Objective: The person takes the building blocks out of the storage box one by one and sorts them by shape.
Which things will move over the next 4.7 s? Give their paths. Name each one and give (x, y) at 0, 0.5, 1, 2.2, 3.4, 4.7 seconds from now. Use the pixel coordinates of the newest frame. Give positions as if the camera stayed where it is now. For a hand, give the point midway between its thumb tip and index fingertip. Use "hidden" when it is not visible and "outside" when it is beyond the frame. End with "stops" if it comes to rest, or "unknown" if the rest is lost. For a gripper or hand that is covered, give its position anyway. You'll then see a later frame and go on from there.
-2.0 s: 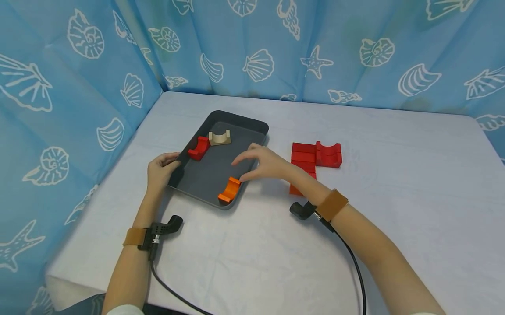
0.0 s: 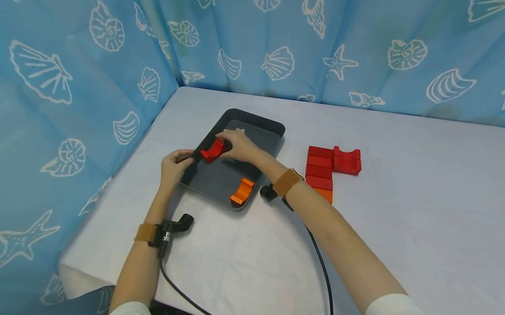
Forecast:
red arch block: (213, 152) (212, 157) (218, 154) (251, 150) (285, 151) (324, 166)
right hand: (223, 147) (226, 153) (233, 151) (266, 149) (298, 149) (335, 165)

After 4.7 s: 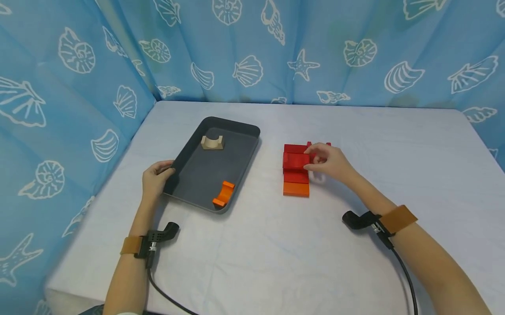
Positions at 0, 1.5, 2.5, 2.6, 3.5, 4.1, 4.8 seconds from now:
red arch block: (296, 162) (322, 167) (322, 169) stops
right hand: (306, 160) (331, 165) (331, 169) (331, 168) (311, 141) (281, 134) (254, 137)

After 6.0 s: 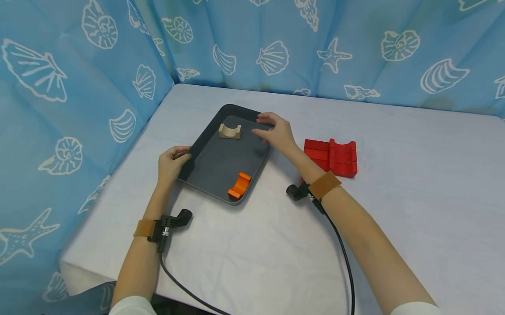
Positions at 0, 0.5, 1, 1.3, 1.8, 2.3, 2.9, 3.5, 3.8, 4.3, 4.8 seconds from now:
natural wood arch block: (230, 132) (230, 132) (230, 132) (230, 131) (229, 132) (230, 133) (229, 133) (232, 133) (236, 133) (244, 135) (255, 136)
right hand: (259, 125) (248, 125) (242, 126) (238, 127) (239, 130) (240, 131) (240, 131) (245, 131) (248, 132) (256, 134) (268, 135)

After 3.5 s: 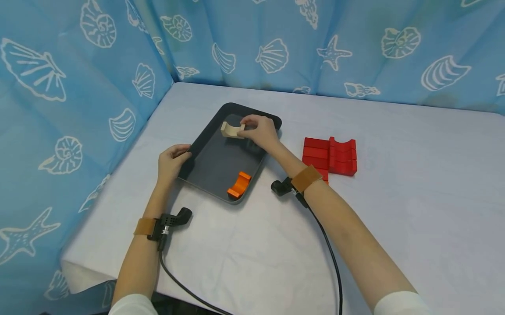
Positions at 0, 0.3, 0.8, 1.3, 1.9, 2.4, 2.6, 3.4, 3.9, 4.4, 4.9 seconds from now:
natural wood arch block: (232, 131) (236, 131) (244, 134) (255, 135) (269, 137) (278, 138) (287, 138) (317, 154) (333, 167) (345, 177) (345, 179)
right hand: (244, 130) (248, 131) (256, 133) (268, 134) (280, 135) (290, 137) (298, 137) (328, 151) (344, 164) (355, 174) (355, 177)

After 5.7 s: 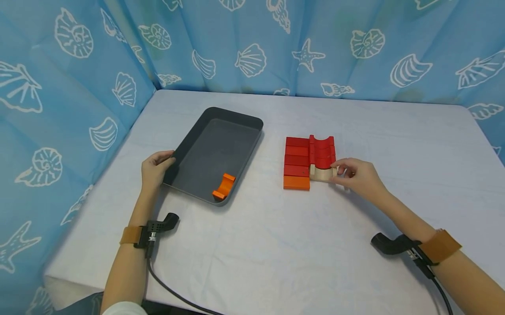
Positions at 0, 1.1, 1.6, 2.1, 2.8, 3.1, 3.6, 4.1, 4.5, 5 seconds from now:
orange arch block: (224, 187) (224, 187) (224, 187) (224, 187) (224, 187) (219, 183) (219, 184) (217, 176) (234, 167) (275, 169)
right hand: (331, 173) (279, 156) (253, 156) (232, 163) (229, 174) (227, 174) (227, 178) (228, 172) (245, 165) (285, 166)

